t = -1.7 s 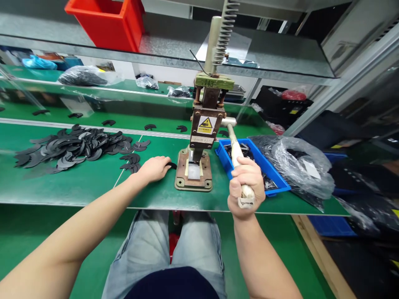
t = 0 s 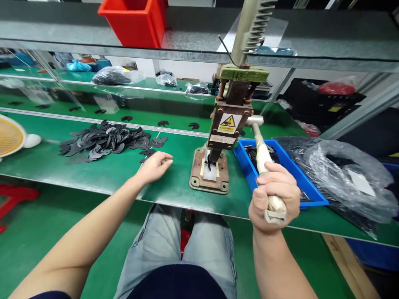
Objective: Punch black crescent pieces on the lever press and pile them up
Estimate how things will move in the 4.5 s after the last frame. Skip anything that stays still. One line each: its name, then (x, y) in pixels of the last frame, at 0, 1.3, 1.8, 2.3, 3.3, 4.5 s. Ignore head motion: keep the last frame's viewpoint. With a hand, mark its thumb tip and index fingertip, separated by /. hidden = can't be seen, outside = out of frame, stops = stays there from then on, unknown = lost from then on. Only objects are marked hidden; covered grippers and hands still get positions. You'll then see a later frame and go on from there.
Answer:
white-wrapped press lever handle: (264, 162) (264, 160) (265, 161) (264, 160) (263, 161) (336, 98)
black crescent piece: (208, 164) (208, 164) (208, 164) (208, 164) (208, 164) (204, 196)
black crescent piece: hidden (173, 175) (180, 166) (189, 159) (202, 157) (194, 188)
left hand: (171, 161)/(172, 159) (168, 174)/(177, 173) (176, 165)/(181, 165) (192, 162)/(187, 165) (208, 163)/(203, 162) (202, 193)/(197, 195)
right hand: (256, 187)/(261, 190) (256, 187)/(261, 190) (256, 189)/(260, 192) (257, 189)/(261, 192) (259, 187)/(263, 193) (199, 193)/(203, 194)

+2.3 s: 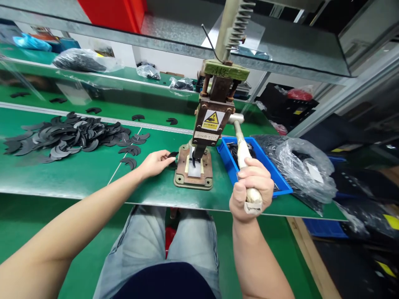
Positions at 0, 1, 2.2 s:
white-wrapped press lever handle: (244, 154) (244, 156) (303, 98)
black crescent piece: (194, 160) (194, 160) (189, 191)
black crescent piece: (173, 155) (187, 153) (179, 184)
left hand: (177, 159)/(171, 161) (193, 159)/(187, 158) (186, 189)/(181, 191)
right hand: (237, 182)/(241, 184) (239, 180)/(243, 185) (183, 189)/(187, 190)

